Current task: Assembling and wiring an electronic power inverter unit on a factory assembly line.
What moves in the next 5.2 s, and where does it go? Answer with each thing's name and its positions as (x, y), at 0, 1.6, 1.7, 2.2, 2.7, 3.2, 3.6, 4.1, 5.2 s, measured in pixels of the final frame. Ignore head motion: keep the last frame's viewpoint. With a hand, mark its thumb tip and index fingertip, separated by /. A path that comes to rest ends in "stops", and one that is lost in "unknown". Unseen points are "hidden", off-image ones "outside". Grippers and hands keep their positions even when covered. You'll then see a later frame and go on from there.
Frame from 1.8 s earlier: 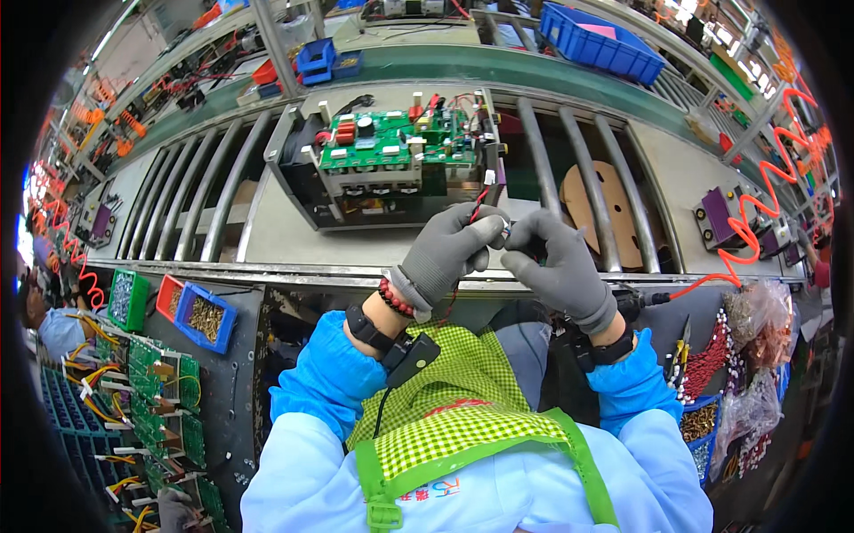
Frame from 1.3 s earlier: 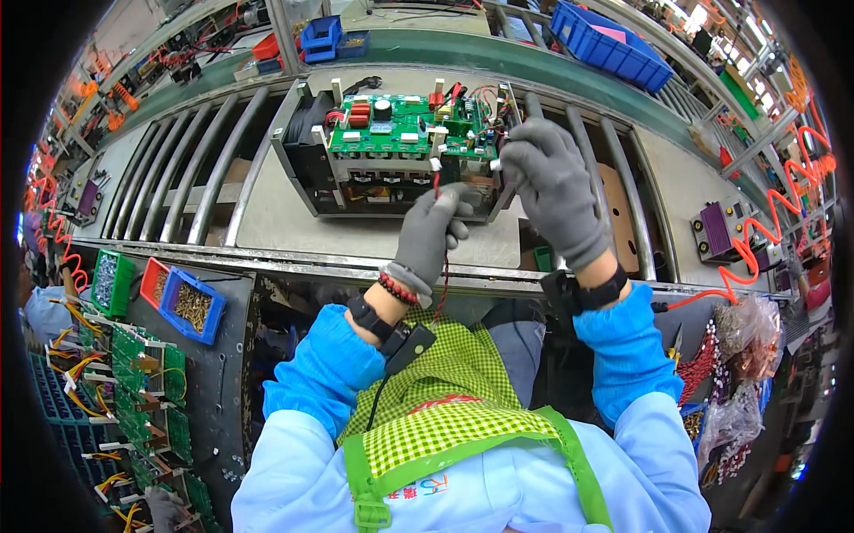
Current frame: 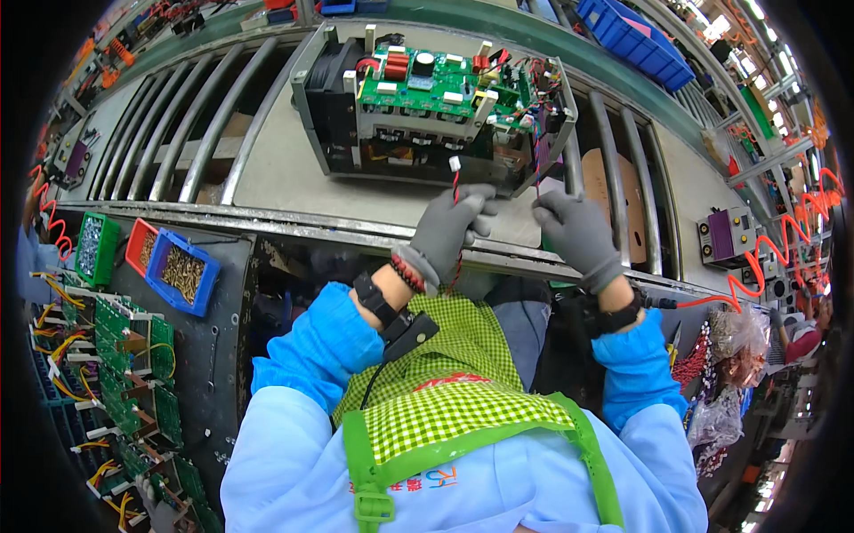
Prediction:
red-black twisted wire with white connectors: (458, 229) (403, 238) (403, 237) (405, 237) (446, 218) (482, 207) (501, 145) (506, 132) (493, 166)
red-blue twisted wire with white connectors: (536, 167) (519, 134) (519, 134) (522, 134) (522, 128) (522, 128) hidden hidden hidden
left hand: (480, 197)/(490, 192) (424, 183)/(432, 201) (425, 183)/(432, 201) (426, 184)/(433, 201) (467, 208)/(474, 205) (494, 186)/(496, 203) (498, 143)/(508, 145) (510, 138)/(518, 149) (480, 203)/(487, 193)
right hand: (536, 211)/(539, 211) (494, 141)/(497, 135) (494, 141)/(498, 135) (492, 137)/(495, 129) (457, 199)/(466, 175) (511, 202)/(510, 192) (531, 133)/(529, 124) (529, 117)/(519, 104) (573, 212)/(570, 200)

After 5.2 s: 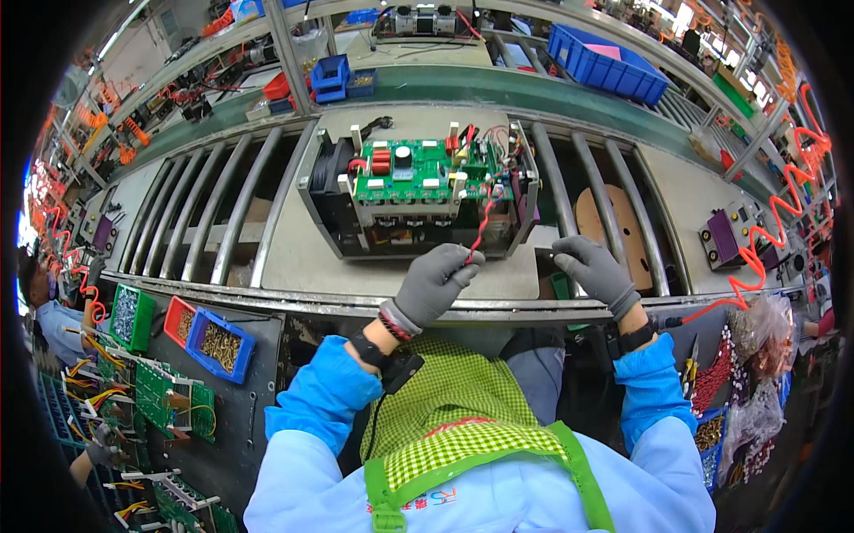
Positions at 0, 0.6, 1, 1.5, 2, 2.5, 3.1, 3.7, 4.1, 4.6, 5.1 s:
power inverter unit with green circuit board: (420, 187) (417, 190) (402, 189) (396, 204) (454, 192) (488, 196) (485, 190) (484, 191) (474, 196) (460, 196) (461, 197)
red-black twisted wire with white connectors: (480, 233) (405, 139) (405, 139) (405, 139) (405, 139) (405, 139) (405, 139) hidden hidden hidden hidden
left hand: (471, 269)/(476, 259) (374, 257)/(360, 255) (356, 204)/(345, 183) (340, 310)/(344, 295) (341, 198)/(350, 196) (381, 191)/(386, 191) (430, 287)/(428, 284) (462, 255)/(464, 256) (449, 251)/(442, 247) (432, 242)/(419, 244) (440, 245)/(430, 243)
right hand: (559, 260)/(557, 249) (514, 184)/(505, 181) (486, 273)/(472, 264) (436, 159)/(438, 147) (537, 232)/(542, 223) (410, 281)/(415, 257) (460, 295)/(469, 257) (559, 232)/(582, 210) (552, 224)/(556, 224) (543, 229)/(547, 227) (543, 227)/(549, 220)

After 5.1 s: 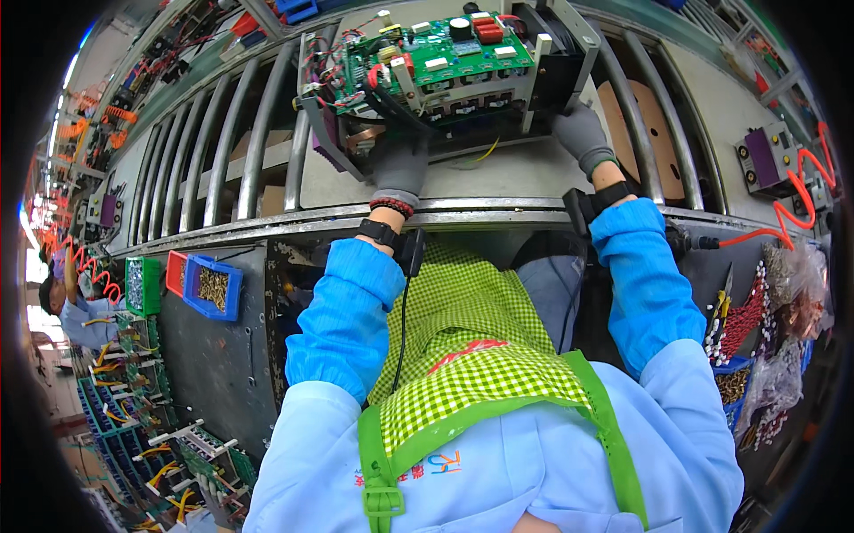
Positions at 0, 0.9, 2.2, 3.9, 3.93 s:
gray pneumatic screwdriver with orange hose: (674, 241) (680, 245) (547, 295) (572, 274) (572, 271)
small brass screw: hidden hidden (469, 205) (533, 165) (533, 163)
left hand: (426, 140)/(416, 140) (215, 282)/(213, 279) (465, 186)/(472, 203) (520, 145)/(523, 151) (523, 146)/(525, 152)
right hand: (551, 115)/(559, 108) (686, 255)/(696, 226) (550, 342)/(553, 315) (572, 307)/(568, 311) (571, 304)/(568, 309)

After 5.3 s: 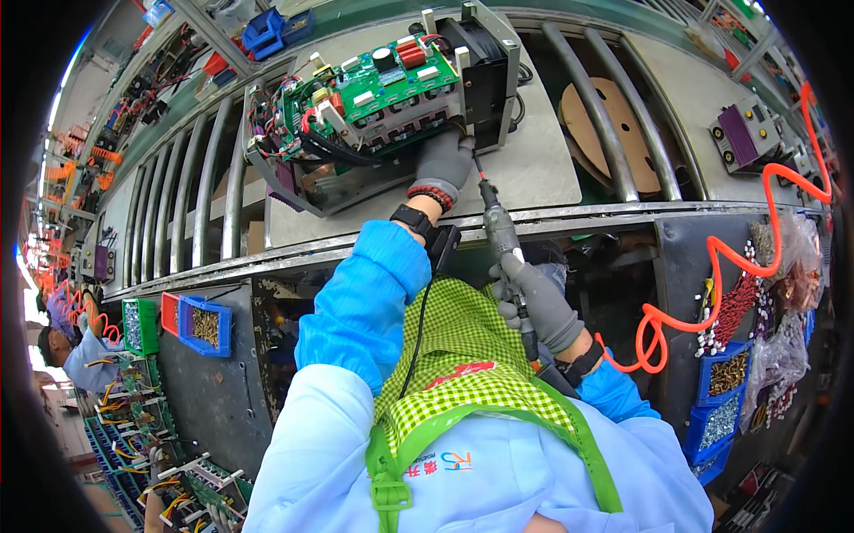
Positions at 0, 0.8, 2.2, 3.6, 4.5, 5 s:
power inverter unit with green circuit board: (380, 109) (392, 105) (383, 103) (379, 113) (407, 105) (370, 113)
gray pneumatic screwdriver with orange hose: (506, 247) (511, 236) (498, 241) (465, 240) (466, 237) (455, 233)
left hand: (471, 140)/(462, 139) (457, 143)/(442, 143) (432, 138)/(436, 138) (433, 136)/(434, 136) (429, 119)/(452, 106) (416, 135)/(431, 125)
right hand: (511, 260)/(500, 275) (517, 238)/(499, 272) (501, 251)/(490, 273) (464, 249)/(453, 273) (461, 264)/(458, 269) (457, 255)/(445, 270)

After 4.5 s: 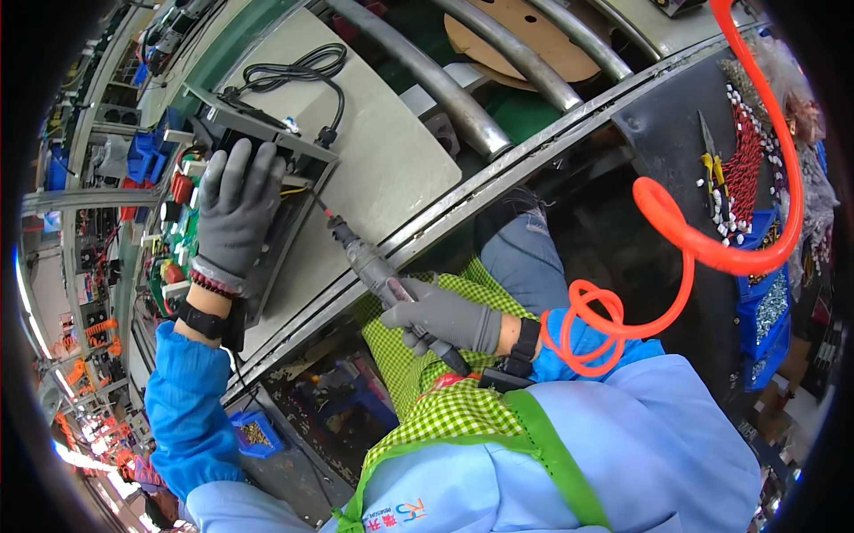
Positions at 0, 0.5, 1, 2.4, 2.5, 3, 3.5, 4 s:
power inverter unit with green circuit board: (227, 213) (220, 226) (219, 227) (170, 273) (172, 280) (172, 306) stops
gray pneumatic screwdriver with orange hose: (382, 280) (369, 281) (357, 288) (356, 275) (352, 273) (352, 245) (360, 259) (349, 271)
left hand: (268, 191)/(278, 160) (285, 193)/(292, 173) (283, 189)/(302, 163) (299, 248)/(282, 230) (297, 243)/(274, 228) (299, 225)/(279, 216) stops
right hand: (386, 318)/(393, 314) (377, 310)/(383, 319) (363, 310)/(372, 324) (366, 281)/(376, 303) (363, 280)/(374, 302) (361, 259)/(388, 265) (362, 272)/(389, 282) (351, 282)/(370, 295)

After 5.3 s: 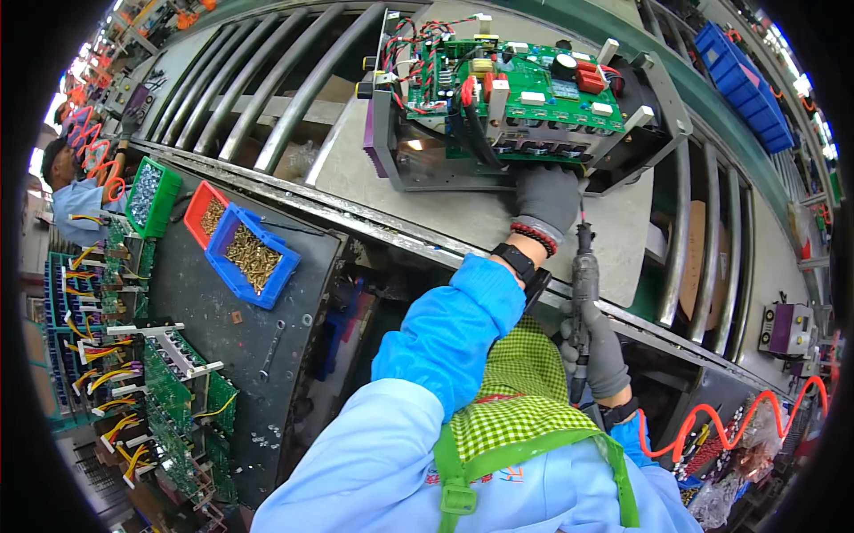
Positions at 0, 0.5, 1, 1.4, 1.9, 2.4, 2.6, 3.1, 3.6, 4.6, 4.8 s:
gray pneumatic screwdriver with orange hose: (584, 286) (588, 286) (599, 374) (565, 374) (546, 361) (545, 364) (541, 363) (535, 361) (536, 365) (534, 355) (534, 353)
small brass screw: hidden hidden hidden hidden hidden hidden hidden (465, 233) (480, 238) (481, 227) (479, 224)
left hand: (568, 189)/(561, 185) (585, 183)/(564, 186) (468, 180)/(460, 160) (230, 203)/(228, 201) (218, 198)/(203, 200) (199, 149)/(206, 132) (377, 194)/(399, 194) (450, 208)/(471, 233) (480, 221)/(487, 233) (467, 206)/(477, 205) (464, 206)/(475, 203)
right hand: (589, 306)/(567, 311) (592, 306)/(569, 314) (599, 409)/(591, 391) (564, 415)/(558, 390) (547, 403)/(543, 378) (543, 412)/(544, 387) (538, 419)/(539, 385) (531, 414)/(535, 384) (546, 403)/(528, 384) (540, 399)/(528, 376) (539, 398)/(529, 378)

